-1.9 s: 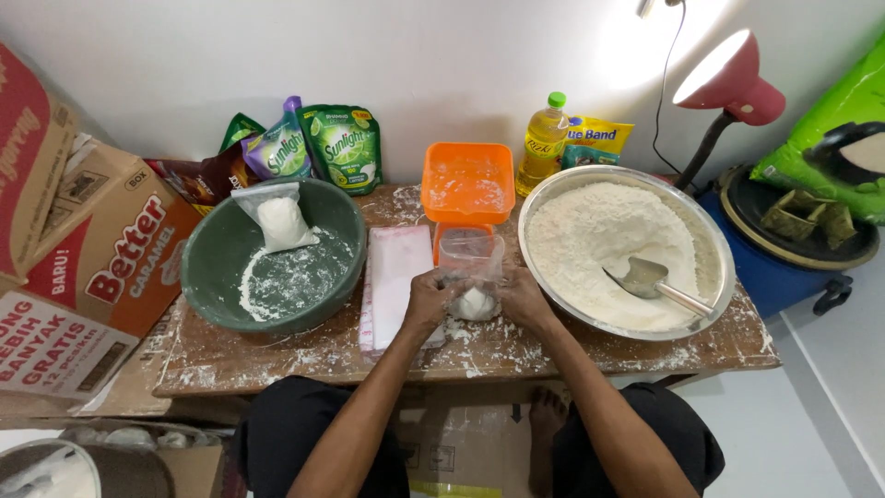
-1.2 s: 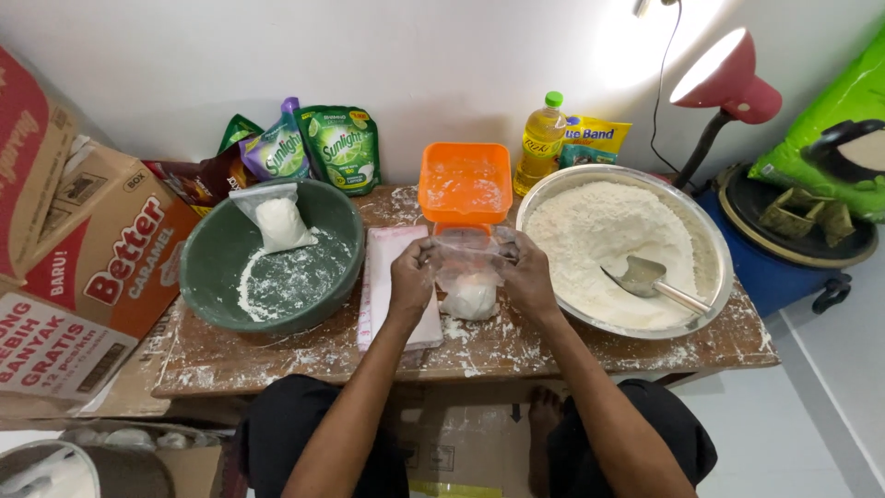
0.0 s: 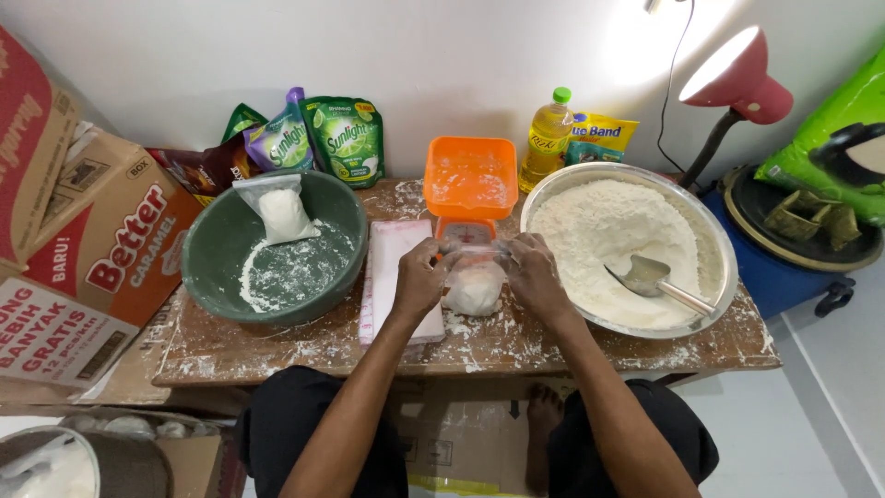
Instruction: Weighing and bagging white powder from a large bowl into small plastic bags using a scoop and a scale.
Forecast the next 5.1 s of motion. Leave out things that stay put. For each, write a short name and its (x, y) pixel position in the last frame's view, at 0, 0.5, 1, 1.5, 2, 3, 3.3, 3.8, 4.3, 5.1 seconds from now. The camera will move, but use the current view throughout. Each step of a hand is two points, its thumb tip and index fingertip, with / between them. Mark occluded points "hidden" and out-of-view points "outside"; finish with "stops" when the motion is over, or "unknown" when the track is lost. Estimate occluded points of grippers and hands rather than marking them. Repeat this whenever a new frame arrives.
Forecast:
left hand: (461, 252)/(456, 247) (460, 250)/(459, 249) (457, 250)/(459, 241) (467, 260)/(467, 242) (464, 261)/(462, 252) (461, 254)/(465, 255) (460, 257)/(467, 255) (463, 266)/(457, 261) (461, 255)/(451, 275) (452, 263)/(465, 261)
right hand: (494, 258)/(493, 246) (495, 255)/(495, 255) (496, 253)/(499, 247) (497, 261)/(488, 254) (495, 263)/(493, 259) (497, 262)/(488, 259) (496, 270)/(493, 264) (497, 266)/(499, 267) (491, 266)/(484, 263) (488, 274)/(486, 272)

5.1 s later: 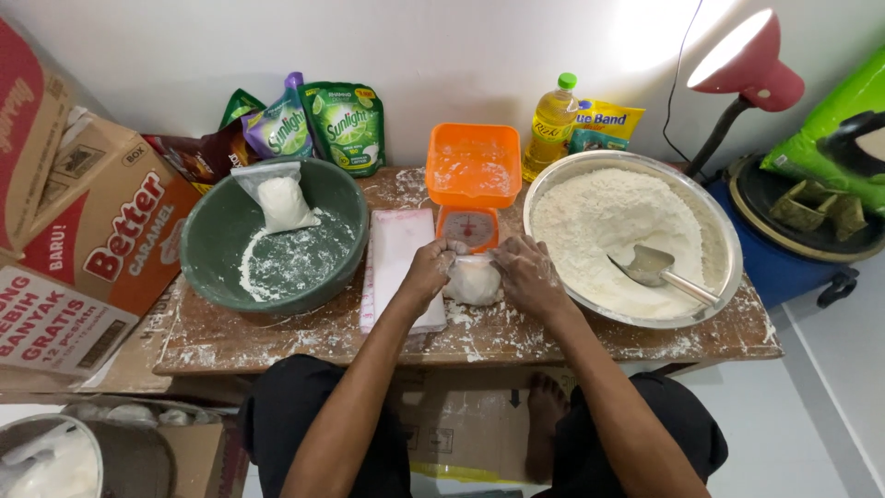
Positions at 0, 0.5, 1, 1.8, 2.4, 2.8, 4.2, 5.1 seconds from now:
small clear plastic bag of white powder: (473, 279) (478, 280) (475, 281) (475, 280) (475, 281) (477, 274) (336, 230) (260, 235)
left hand: (454, 253)/(468, 251) (465, 265)/(461, 251) (474, 256)/(462, 263) (469, 256)/(461, 260) (460, 259)/(452, 260) (460, 257)/(453, 259) (263, 208)/(261, 213) (190, 222)/(189, 225)
right hand: (490, 264)/(489, 262) (491, 259)/(498, 263) (479, 270)/(486, 259) (499, 264)/(503, 267) (497, 258)/(503, 262) (500, 256)/(502, 257) (330, 194)/(342, 196) (240, 201)/(251, 203)

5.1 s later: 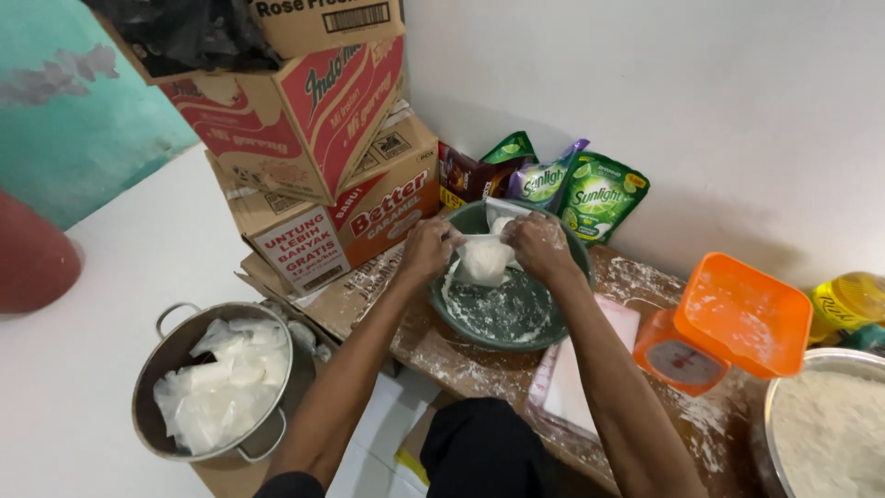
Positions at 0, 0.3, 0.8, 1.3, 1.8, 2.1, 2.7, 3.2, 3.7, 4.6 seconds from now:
small clear plastic bag of white powder: (484, 260) (476, 256) (475, 258) (479, 252) (490, 243) (478, 252) stops
left hand: (462, 239)/(457, 238) (456, 228)/(451, 226) (457, 222)/(453, 218) (464, 223)/(456, 197) (536, 250)/(537, 231) (597, 303)/(603, 288) (610, 392)/(612, 380) (596, 381)/(587, 379) (597, 363)/(596, 377) (642, 359)/(624, 351)
right hand: (505, 238)/(509, 241) (498, 234)/(501, 236) (494, 234)/(498, 234) (507, 236)/(513, 214) (566, 262)/(574, 245) (593, 305)/(597, 293) (655, 412)/(659, 413) (672, 467)/(681, 476) (692, 481)/(704, 466) (679, 457)/(686, 459)

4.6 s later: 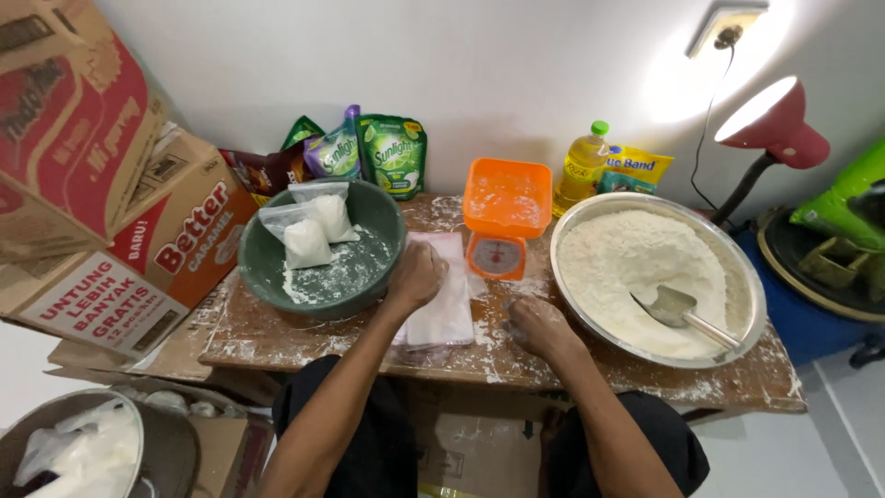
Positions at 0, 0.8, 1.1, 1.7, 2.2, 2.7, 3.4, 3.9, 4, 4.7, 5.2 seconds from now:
empty clear plastic bag: (440, 288) (511, 249) (506, 262) (514, 291) (503, 284) (509, 296) (522, 290) (524, 282) (521, 281) (517, 288) (523, 282)
left hand: (443, 260)/(433, 261) (457, 243)/(466, 246) (463, 255)/(469, 260) (506, 252)/(490, 237) (495, 270)/(504, 255) (511, 269)/(493, 282) (519, 283)/(502, 289) (527, 289)/(511, 297) (527, 295)/(516, 306) (514, 290)/(500, 290) (509, 295)/(500, 297)
right hand: (505, 325)/(515, 324) (568, 238)/(535, 241) (548, 250)/(543, 264) (514, 266)/(526, 277) (496, 299)/(507, 298) (503, 277)/(521, 283) (536, 281)/(539, 279) (526, 273)/(535, 278) (524, 279)/(535, 277) (522, 286)/(534, 279) (532, 280)/(536, 282)

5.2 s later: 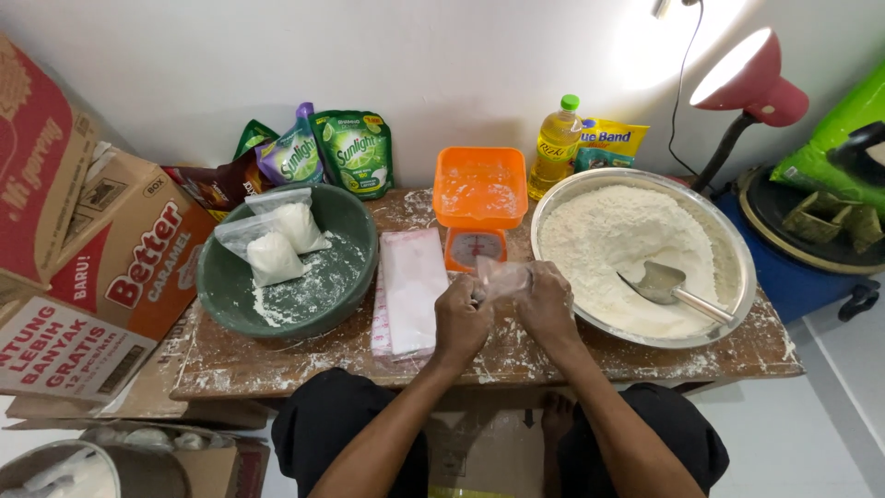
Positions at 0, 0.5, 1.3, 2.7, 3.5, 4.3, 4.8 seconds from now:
empty clear plastic bag: (502, 281) (490, 280) (489, 277) (493, 298) (483, 276) stops
left hand: (489, 297)/(479, 300) (469, 272)/(468, 275) (469, 281)/(455, 267) (478, 273)/(483, 289) (472, 266)/(461, 266) (478, 269)/(482, 272) (479, 283)/(473, 267)
right hand: (511, 279)/(515, 279) (504, 286)/(505, 282) (500, 282)/(516, 267) (511, 270)/(506, 281) (485, 279)/(488, 281) (491, 282)/(492, 282) (492, 272)/(489, 275)

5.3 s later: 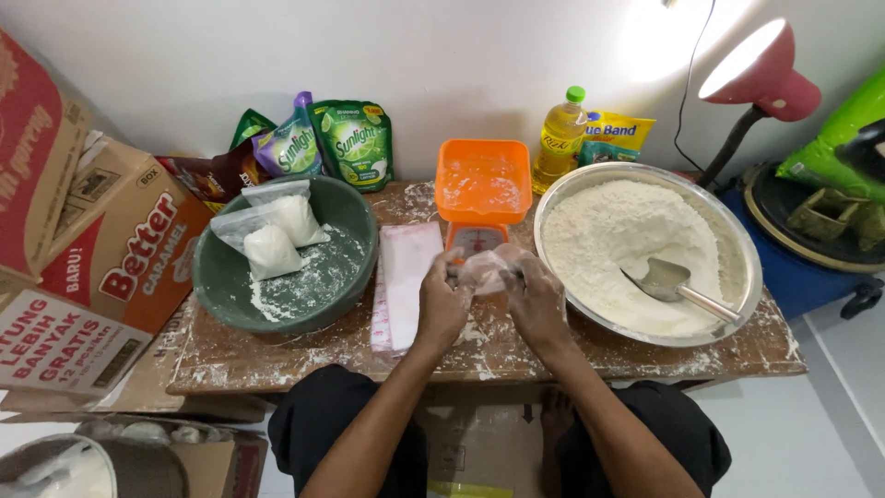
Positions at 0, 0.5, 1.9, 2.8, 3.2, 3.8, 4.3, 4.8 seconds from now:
left hand: (476, 279)/(464, 256) (462, 260)/(464, 268) (484, 270)/(469, 280) (467, 265)/(469, 272) (471, 273)/(477, 280) (477, 280)/(457, 263) (488, 272)/(479, 285) (482, 276)/(476, 278)
right hand: (490, 272)/(501, 272) (489, 284)/(493, 284) (498, 268)/(501, 261) (501, 272)/(500, 264) (517, 267)/(514, 271) (481, 274)/(490, 273) (477, 278)/(492, 258) (501, 274)/(503, 271)

